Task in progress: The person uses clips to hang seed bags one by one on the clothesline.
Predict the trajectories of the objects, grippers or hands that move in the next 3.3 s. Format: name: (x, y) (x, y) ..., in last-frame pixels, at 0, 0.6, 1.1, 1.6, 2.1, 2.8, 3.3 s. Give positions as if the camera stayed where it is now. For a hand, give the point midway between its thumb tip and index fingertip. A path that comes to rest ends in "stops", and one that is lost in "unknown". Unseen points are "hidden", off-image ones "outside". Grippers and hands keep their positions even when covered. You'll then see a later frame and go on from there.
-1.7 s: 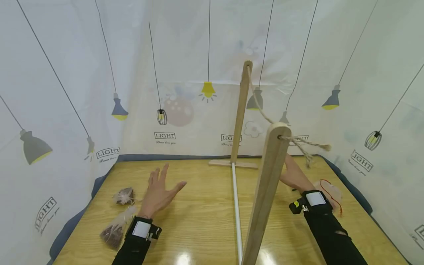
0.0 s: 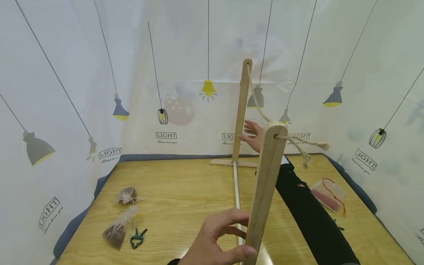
wooden clothesline rack: (237, 200) (238, 201) (238, 203) (242, 202) (238, 202) (229, 194) (233, 185)
left hand: (254, 227) (257, 231) (250, 230) (230, 218) (209, 202) (179, 165) (176, 151)

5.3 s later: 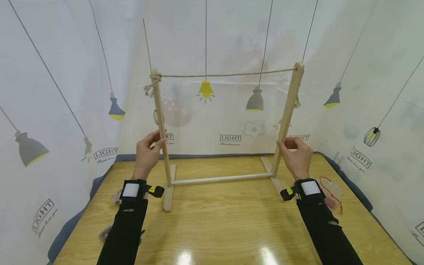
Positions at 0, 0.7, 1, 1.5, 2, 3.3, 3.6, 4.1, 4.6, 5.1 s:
green plastic clip: hidden hidden (298, 184) (298, 184) (298, 184) (295, 184) (295, 185) (294, 185) (293, 176) (282, 167)
right hand: (278, 141) (278, 141) (282, 143) (289, 159) (289, 179) (289, 182) (289, 183) (288, 181) (287, 173) (278, 164)

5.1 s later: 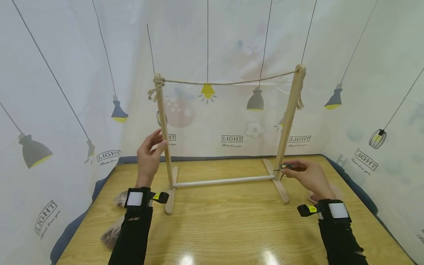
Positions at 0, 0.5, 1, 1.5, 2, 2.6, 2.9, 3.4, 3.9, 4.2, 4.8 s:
green plastic clip: (284, 169) (264, 162) (249, 160) (237, 161) (229, 165) (226, 167) (225, 168) (214, 164) (206, 162) (203, 161) (199, 162)
left hand: (166, 136) (168, 142) (193, 153) (218, 163) (225, 167) (224, 168) (221, 168) (209, 164) (202, 162) (199, 162) (195, 160)
right hand: (280, 165) (263, 159) (250, 159) (238, 160) (231, 162) (228, 164) (227, 164) (238, 158) (272, 147) (294, 146) (338, 163)

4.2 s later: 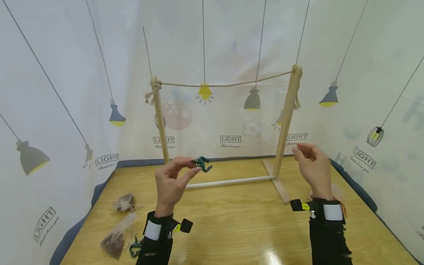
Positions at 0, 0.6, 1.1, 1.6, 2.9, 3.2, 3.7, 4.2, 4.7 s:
green plastic clip: (202, 163) (198, 164) (198, 164) (199, 165) (194, 165) (192, 165) (198, 149) (211, 121) (223, 96)
mesh seed bag with red drawstring: (337, 194) (337, 194) (337, 194) (322, 195) (303, 185) (292, 180) (275, 171) (273, 151) (270, 141)
left hand: (198, 164) (193, 162) (193, 163) (193, 163) (189, 164) (187, 163) (193, 147) (205, 120) (216, 97)
right hand: (292, 145) (336, 162) (339, 177) (332, 184) (308, 170) (302, 165) (292, 147) (285, 130) (282, 121)

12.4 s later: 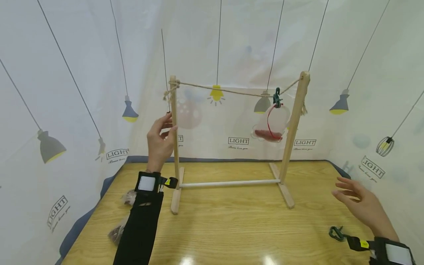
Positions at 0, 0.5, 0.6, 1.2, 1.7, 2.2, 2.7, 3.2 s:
green plastic clip: (338, 234) (338, 234) (338, 234) (336, 233) (335, 232) (327, 221) (312, 201) (296, 186)
right hand: (328, 180) (328, 206) (329, 211) (331, 226) (329, 225) (322, 214) (309, 196) (294, 181)

